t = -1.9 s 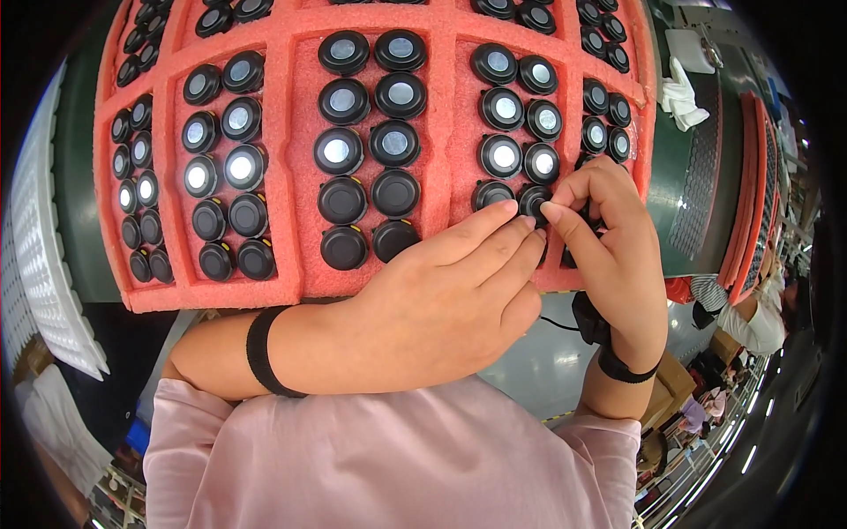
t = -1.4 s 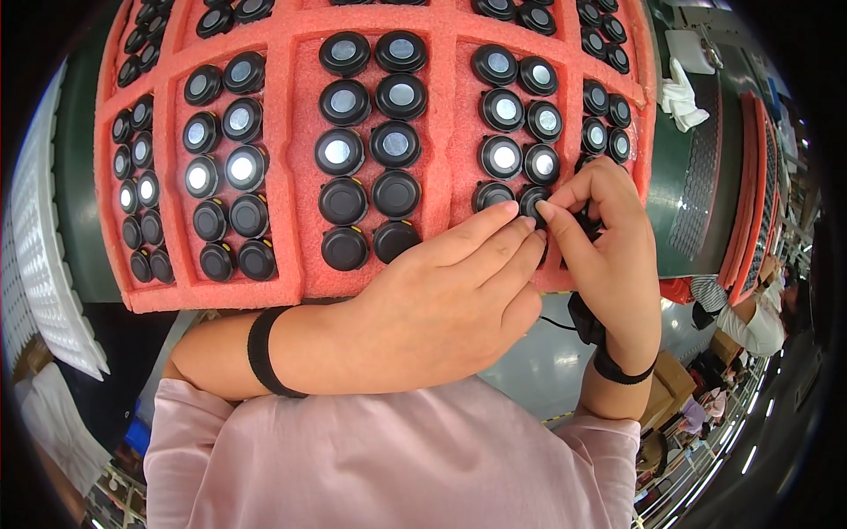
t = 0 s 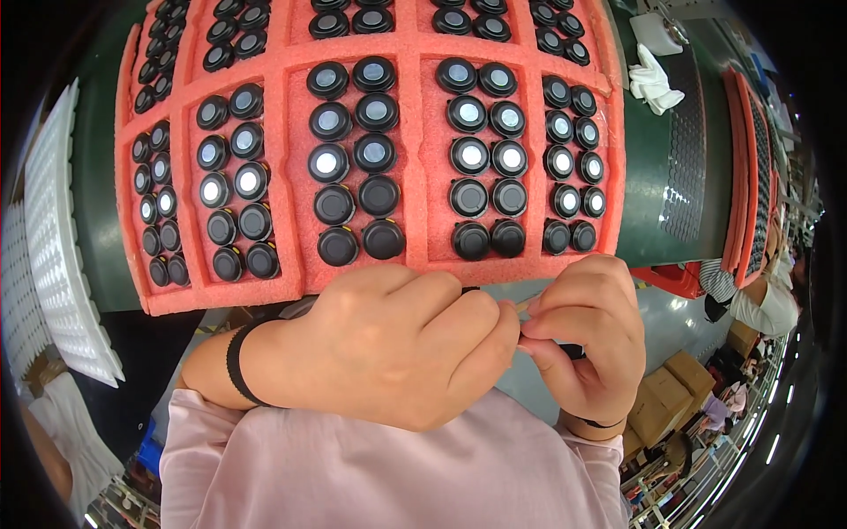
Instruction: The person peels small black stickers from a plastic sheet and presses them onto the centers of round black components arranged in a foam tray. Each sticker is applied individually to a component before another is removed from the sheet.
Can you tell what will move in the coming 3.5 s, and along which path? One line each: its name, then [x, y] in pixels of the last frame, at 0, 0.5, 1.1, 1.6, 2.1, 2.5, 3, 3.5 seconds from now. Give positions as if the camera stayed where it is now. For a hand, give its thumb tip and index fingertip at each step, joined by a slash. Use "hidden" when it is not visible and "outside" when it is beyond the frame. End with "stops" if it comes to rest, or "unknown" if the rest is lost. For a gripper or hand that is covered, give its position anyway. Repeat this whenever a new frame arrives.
clear sheet of black dot stickers: [524, 317] [526, 325] [552, 331] hidden hidden hidden hidden [576, 293]
left hand: [470, 333]/[477, 307] [472, 336]/[473, 315] [503, 359]/[522, 307] [533, 303]/[535, 281] [534, 299]/[534, 279] [532, 299]/[532, 279] [535, 310]/[537, 283] [535, 320]/[534, 293]
right hand: [504, 345]/[536, 329] [514, 350]/[531, 336] [579, 284]/[595, 273] [577, 208]/[585, 207] [574, 208]/[583, 207] [575, 205]/[584, 204] [596, 232]/[608, 225] [569, 315]/[592, 293]

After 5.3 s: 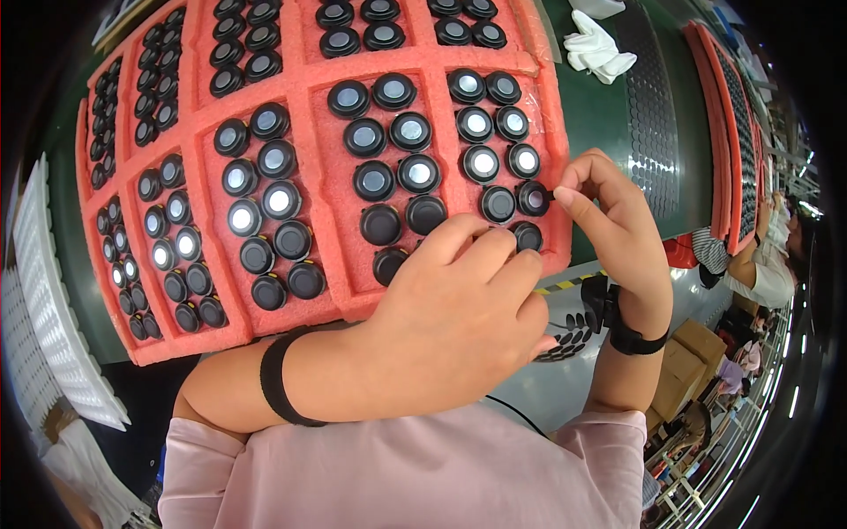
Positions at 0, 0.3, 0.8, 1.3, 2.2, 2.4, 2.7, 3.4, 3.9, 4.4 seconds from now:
clear sheet of black dot stickers: [566, 337] [562, 303] [560, 306] [565, 317] [578, 346] [518, 356] [343, 400] [172, 364] [169, 368] [173, 362]
small black round sticker: [548, 196] [541, 196] [535, 196] [531, 197] [532, 201] [532, 201] hidden hidden hidden hidden
left hand: [518, 343]/[511, 310] [520, 328]/[509, 294] [516, 327]/[501, 293] unknown
right hand: [555, 199]/[563, 196] [548, 197]/[552, 197] [543, 203]/[550, 200] [541, 204]/[550, 200] [556, 380]/[568, 302] [506, 402]/[518, 317] [366, 400]/[341, 353] [186, 347]/[142, 322] [158, 306]/[134, 306] [166, 297]/[142, 307]

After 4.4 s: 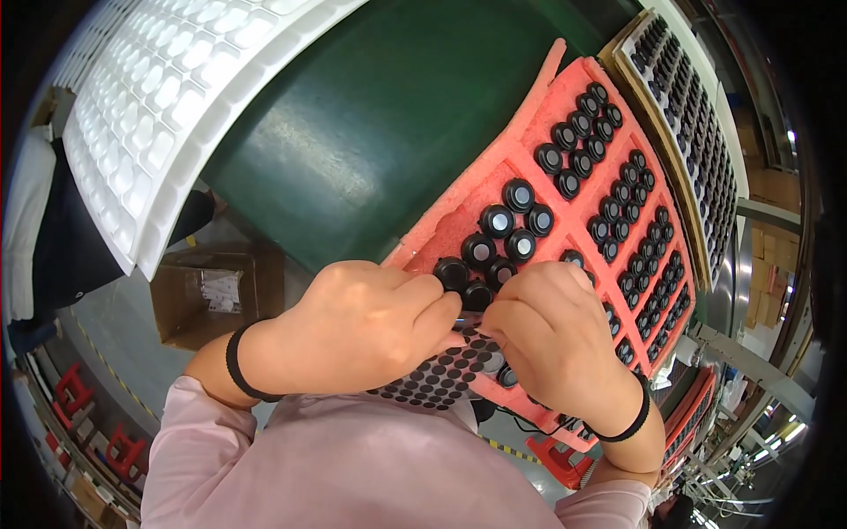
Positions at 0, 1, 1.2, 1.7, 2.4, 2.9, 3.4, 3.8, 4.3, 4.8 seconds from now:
clear sheet of black dot stickers: [439, 370] [474, 371] [473, 372] [471, 371] [469, 373] [449, 376] [498, 385] [490, 377] stops
left hand: [443, 346]/[445, 305] [441, 359]/[438, 323] [442, 359]/[439, 322] [445, 360]/[437, 322] [457, 356]/[443, 324] [454, 356]/[449, 322] [464, 384]/[459, 348] [463, 372]/[455, 341] stops
right hand: [499, 330]/[496, 322] [491, 251]/[498, 246] [490, 250]/[498, 245] [492, 250]/[499, 243] [509, 354]/[516, 337] [504, 344]/[520, 337] [522, 280]/[532, 276] [515, 272]/[523, 269] [513, 273]/[520, 269] [530, 299]/[537, 289]

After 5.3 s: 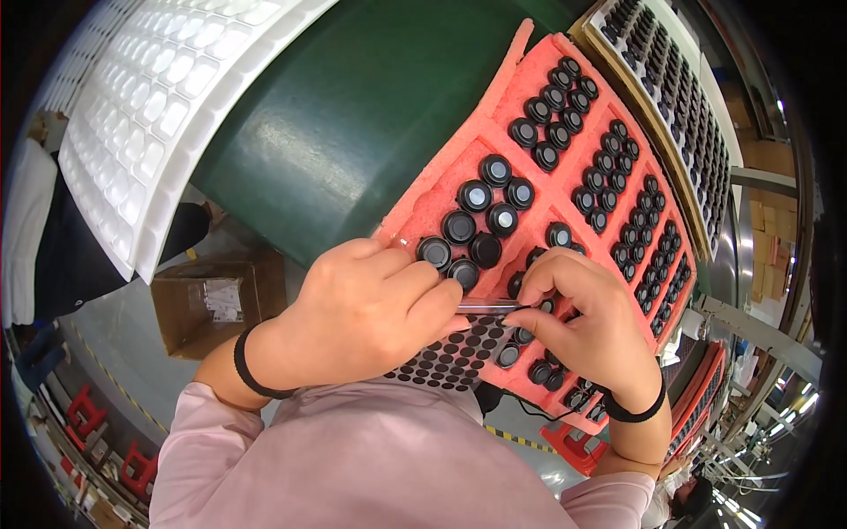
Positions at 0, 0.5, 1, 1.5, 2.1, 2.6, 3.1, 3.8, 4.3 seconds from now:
clear sheet of black dot stickers: [453, 349] [433, 324] [455, 347] [457, 346] [459, 346] [459, 347] [471, 346] [481, 360] [476, 361]
left hand: [447, 327]/[438, 294] [420, 296]/[405, 265] [454, 322]/[445, 283] [457, 320]/[448, 280] [457, 319]/[451, 279] [460, 316]/[454, 275] [459, 321]/[465, 270] [484, 333]/[486, 305] [483, 330]/[482, 304]
right hand: [518, 324]/[532, 305] [508, 272]/[532, 253] [491, 195]/[496, 192] [490, 197]/[494, 193] [490, 192]/[494, 189] [525, 220]/[497, 193] [521, 305]/[512, 269] [506, 332]/[519, 312] [519, 321]/[525, 316]

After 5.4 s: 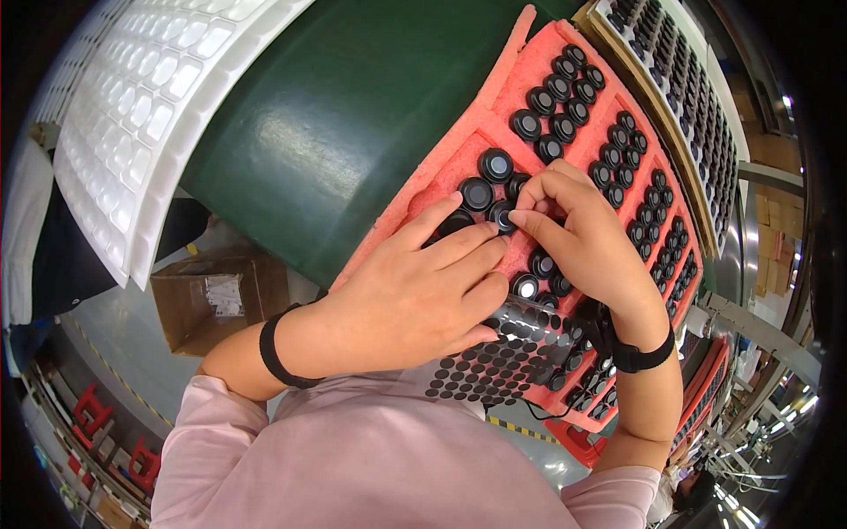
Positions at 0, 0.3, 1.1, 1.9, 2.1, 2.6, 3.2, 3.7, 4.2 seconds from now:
clear sheet of black dot stickers: [503, 354] [502, 355] [492, 349] [487, 332] [490, 319] [497, 312] [503, 312] stops
left hand: [469, 339]/[482, 289] [470, 338]/[483, 290] [481, 326]/[484, 287] [479, 294]/[482, 257] [483, 280]/[481, 236] [473, 291]/[459, 242] [462, 300]/[460, 252] stops
right hand: [518, 217]/[527, 215] [517, 216]/[528, 214] [532, 268]/[545, 256] [517, 286]/[529, 265] [523, 266]/[540, 246] [520, 170]/[531, 168] [528, 178]/[537, 171] stops

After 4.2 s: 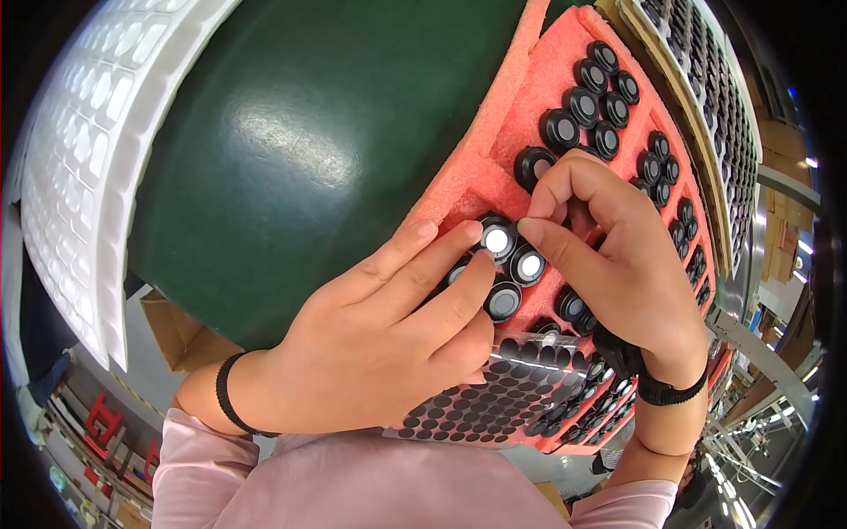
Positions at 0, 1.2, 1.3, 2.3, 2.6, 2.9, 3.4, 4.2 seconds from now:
clear sheet of black dot stickers: [500, 393] [492, 402] [491, 402] [489, 400] [488, 400] [488, 399] [488, 402] [499, 412]
right hand: [530, 231]/[541, 225] [530, 236]/[537, 233] [530, 236]/[536, 233] [524, 234]/[533, 232] [524, 234]/[531, 231] [526, 232]/[531, 226] [556, 223]/[548, 210] [533, 238]/[510, 189]

